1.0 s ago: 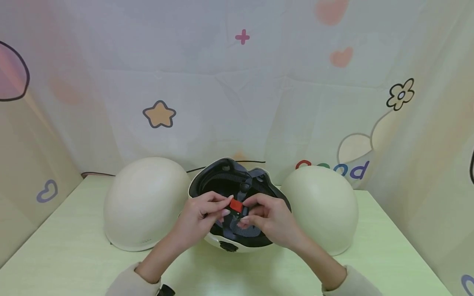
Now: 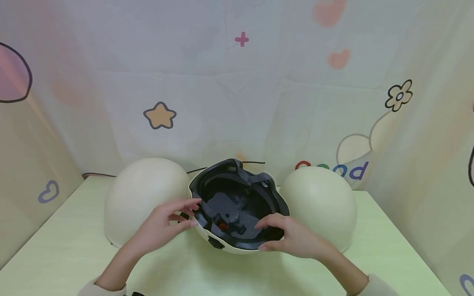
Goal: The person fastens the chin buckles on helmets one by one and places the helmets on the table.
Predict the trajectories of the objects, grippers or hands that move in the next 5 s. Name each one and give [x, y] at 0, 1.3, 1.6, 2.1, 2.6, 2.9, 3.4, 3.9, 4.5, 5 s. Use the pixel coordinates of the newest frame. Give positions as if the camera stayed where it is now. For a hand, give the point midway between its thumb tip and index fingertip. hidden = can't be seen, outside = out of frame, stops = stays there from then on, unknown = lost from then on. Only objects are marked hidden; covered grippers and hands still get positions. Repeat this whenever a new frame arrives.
cream helmet with chin strap: [238, 206] [238, 204] [238, 203] [235, 201] [244, 199] [248, 198] [249, 197] [250, 196] [248, 199] [244, 200]
left hand: [206, 208] [202, 213] [202, 215] [206, 213] [211, 213] [213, 214] [217, 214] [219, 214] [215, 212] [211, 206]
right hand: [258, 232] [243, 236] [244, 233] [254, 207] [269, 195] [277, 195] [277, 196] [284, 191] [286, 190] [280, 195]

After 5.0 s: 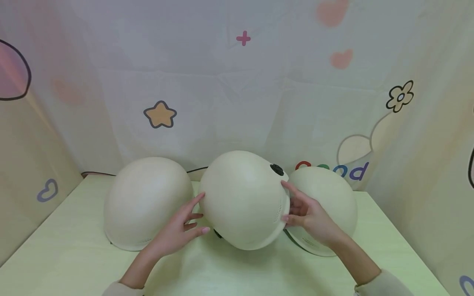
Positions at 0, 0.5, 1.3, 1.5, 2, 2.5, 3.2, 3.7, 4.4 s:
cream helmet with chin strap: [244, 200] [242, 203] [237, 204] stops
left hand: [212, 205] [213, 203] [213, 203] [213, 201] [211, 205] [198, 215] [148, 222] [115, 216] [117, 221]
right hand: [281, 196] [276, 210] [271, 217] [270, 217] [270, 217] [272, 214] [257, 215] [242, 223] [228, 229]

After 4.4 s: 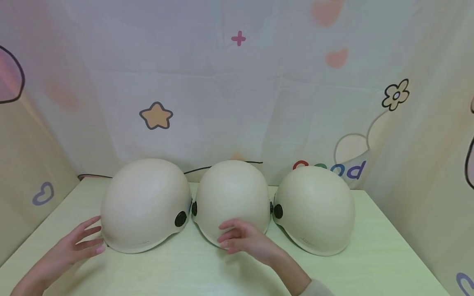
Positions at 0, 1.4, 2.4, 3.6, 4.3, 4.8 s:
cream helmet with chin strap: [145, 205] [145, 205] [146, 205] [144, 197] stops
left hand: [113, 224] [114, 225] [116, 221] [118, 213] [121, 214] [124, 214]
right hand: [225, 230] [180, 234] [174, 235] [177, 218] [176, 217] [176, 213]

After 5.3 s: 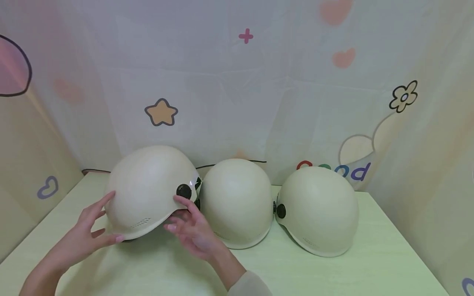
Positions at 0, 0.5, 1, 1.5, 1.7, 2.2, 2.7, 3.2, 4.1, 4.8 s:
left hand: [128, 208] [145, 206] [160, 209] [163, 205] [158, 205] [150, 207] [164, 202] [173, 197] [179, 196] [178, 195]
right hand: [179, 208] [182, 198] [182, 197] [182, 198] [187, 195] [199, 190] [197, 192] [195, 195] [195, 198] [193, 199]

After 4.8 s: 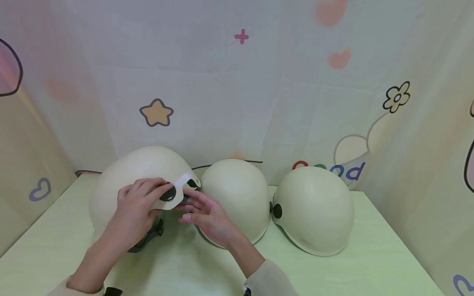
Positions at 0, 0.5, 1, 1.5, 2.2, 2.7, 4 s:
cream helmet with chin strap: [144, 194] [141, 194] [138, 194] [136, 196] [136, 193] [136, 191] [142, 204]
left hand: [174, 196] [169, 193] [158, 197] [152, 203] [153, 196] [146, 189] [115, 184]
right hand: [189, 200] [189, 200] [200, 195] [198, 199] [197, 195] [198, 191] [196, 218]

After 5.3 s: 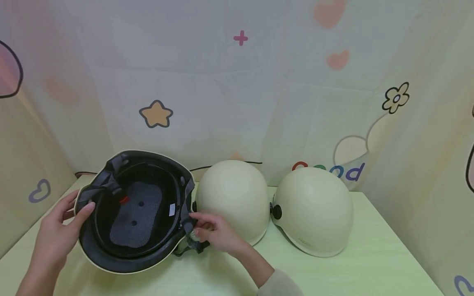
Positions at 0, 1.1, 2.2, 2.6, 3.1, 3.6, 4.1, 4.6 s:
left hand: [100, 194] [112, 201] [111, 204] [112, 201] [118, 200] [122, 202] [121, 202] [117, 199]
right hand: [197, 219] [208, 203] [223, 224] [223, 225] [222, 222] [225, 212] [222, 215] [220, 217]

